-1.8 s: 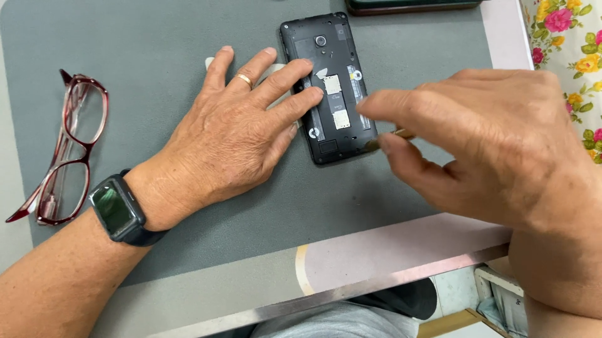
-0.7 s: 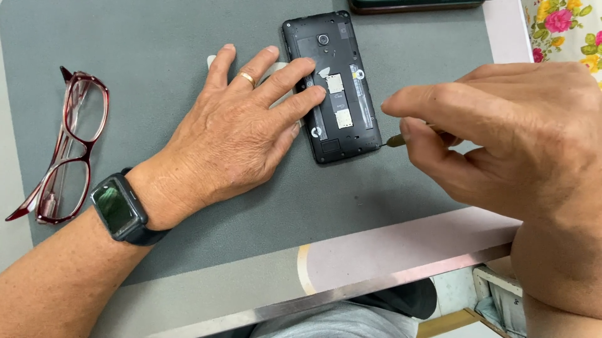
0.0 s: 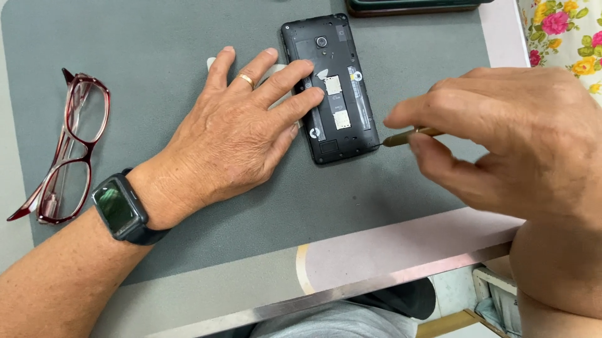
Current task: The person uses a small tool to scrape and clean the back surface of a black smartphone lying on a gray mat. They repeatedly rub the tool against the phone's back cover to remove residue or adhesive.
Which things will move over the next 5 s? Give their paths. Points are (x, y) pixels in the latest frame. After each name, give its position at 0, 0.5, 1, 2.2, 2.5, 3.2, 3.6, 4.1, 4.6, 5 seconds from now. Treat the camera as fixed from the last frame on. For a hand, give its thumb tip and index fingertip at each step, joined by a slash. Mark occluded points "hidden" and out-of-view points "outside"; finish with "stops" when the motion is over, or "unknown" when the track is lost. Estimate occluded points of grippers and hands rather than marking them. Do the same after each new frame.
small brass screwdriver: (418, 134) (396, 141) (428, 136) (425, 131) (434, 130) (422, 133) (410, 137) (396, 143) (404, 139) (425, 134)
right hand: (422, 122)/(394, 123) (397, 110)/(404, 118) (402, 137)/(392, 113) (398, 134)/(388, 106) (389, 127)/(390, 107) (392, 124)/(378, 106) (426, 151)/(375, 160) (407, 134)/(380, 122) (398, 127)/(398, 102) (417, 129)/(389, 99)

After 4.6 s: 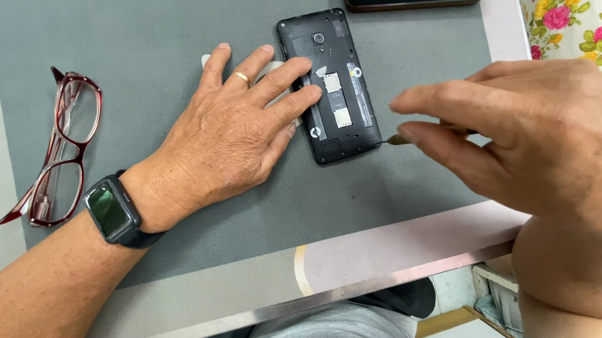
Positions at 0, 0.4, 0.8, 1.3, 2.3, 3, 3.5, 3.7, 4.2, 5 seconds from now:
small brass screwdriver: (404, 138) (426, 133) (426, 134) (425, 135) (406, 141) (429, 138) (398, 141) (426, 137) (441, 133) (429, 142)
right hand: (399, 125)/(399, 100) (418, 128)/(389, 97) (435, 143)/(377, 145) (399, 136)/(392, 110) (423, 126)/(382, 118) (418, 150)/(390, 103) (400, 131)/(388, 110) (402, 144)/(382, 99) (401, 132)/(391, 97) (403, 119)/(421, 101)

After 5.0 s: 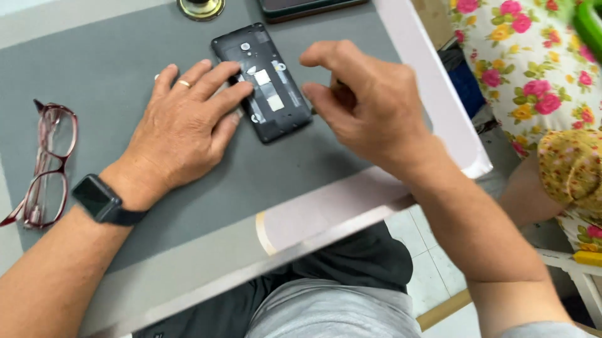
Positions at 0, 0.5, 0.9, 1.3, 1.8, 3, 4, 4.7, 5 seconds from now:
small brass screwdriver: (331, 96) (334, 87) (339, 103) (334, 102) (329, 91) (326, 91) (335, 115) (321, 136) (316, 137)
black smartphone with exposed back: (262, 83) (262, 83) (262, 83) (262, 83) (262, 83) (262, 83) (270, 95) (259, 111) (258, 115)
left hand: (234, 116)/(250, 86) (277, 144)/(253, 96) (266, 149)/(247, 107) (254, 158)/(258, 114) (253, 161)/(255, 123) (254, 159)/(251, 116) (280, 80)/(288, 66) (260, 101)/(244, 70) (256, 107)/(239, 69)
right hand: (310, 84)/(310, 64) (330, 83)/(316, 53) (334, 99)/(315, 77) (327, 94)/(303, 73) (314, 81)/(311, 63) (311, 82)/(320, 76) (333, 97)/(327, 96) (315, 128)/(293, 112) (299, 126)/(296, 117)

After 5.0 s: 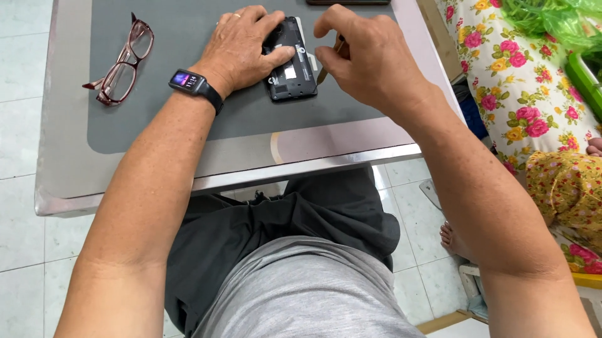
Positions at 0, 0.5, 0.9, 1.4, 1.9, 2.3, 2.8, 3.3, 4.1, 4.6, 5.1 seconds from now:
small brass screwdriver: (333, 57) (336, 56) (333, 57) (331, 59) (331, 57) (329, 58) (330, 58) (321, 70) (328, 58) stops
left hand: (290, 50)/(282, 23) (288, 50)/(280, 22) (285, 49)/(277, 26) (284, 49)/(278, 26) (284, 49)/(278, 26) (289, 60)/(284, 16) (293, 69)/(287, 20) (292, 68)/(288, 34) (287, 60)/(280, 25) stops
right hand: (323, 47)/(322, 35) (315, 43)/(328, 33) (315, 38)/(325, 38) (313, 42)/(319, 40) (333, 46)/(318, 31) (332, 51)/(317, 40) (326, 44)/(319, 42) (326, 37)/(317, 26) (330, 52)/(316, 44) (321, 41)/(311, 34) (314, 42)/(317, 38)

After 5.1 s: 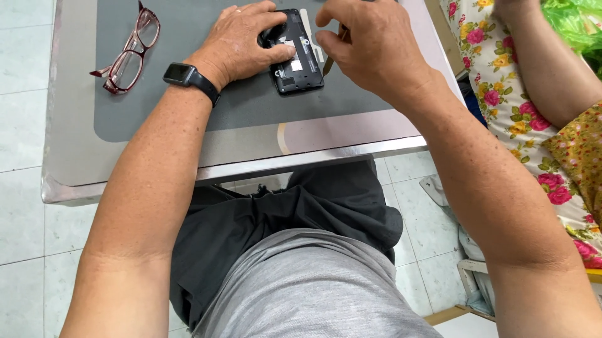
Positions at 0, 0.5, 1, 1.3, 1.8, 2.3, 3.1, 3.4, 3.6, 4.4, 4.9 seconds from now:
left hand: (290, 48)/(285, 19) (290, 47)/(286, 17) (290, 49)/(287, 19) (291, 48)/(287, 19) (290, 47)/(286, 20) (290, 48)/(286, 17) (292, 50)/(286, 15) (291, 45)/(282, 12) (290, 44)/(281, 14) (289, 80)/(282, 22) (286, 87)/(277, 22)
right hand: (321, 32)/(325, 28) (333, 34)/(309, 18) (329, 38)/(311, 20) (334, 44)/(313, 21) (323, 33)/(326, 19) (318, 31)/(324, 14) (325, 38)/(314, 19) (333, 39)/(305, 20) (329, 39)/(320, 22) (328, 31)/(296, 8) (321, 21)/(305, 19)

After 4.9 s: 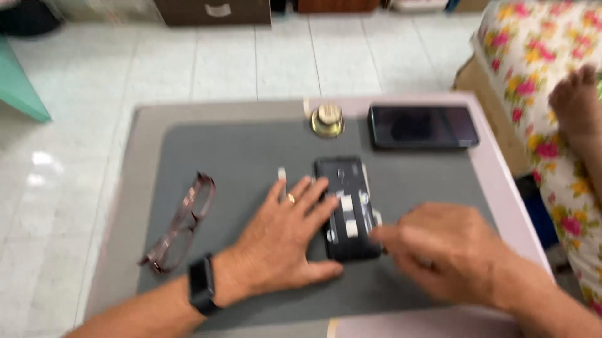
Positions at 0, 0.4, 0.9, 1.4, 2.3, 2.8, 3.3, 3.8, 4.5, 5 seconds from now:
small brass screwdriver: hidden (390, 251) (390, 248) (391, 243) hidden hidden (386, 243) (411, 234) (399, 229) (398, 227)
left hand: (339, 272)/(335, 198) (326, 267)/(328, 202) stops
right hand: (393, 247)/(374, 241) (404, 231)/(390, 238) (401, 246)/(390, 234) (402, 231)/(394, 231) (412, 237)/(388, 238) (411, 243)/(388, 240) (401, 244)/(392, 238) (425, 242)/(408, 231) (407, 219)/(402, 214) (396, 213)/(401, 205)

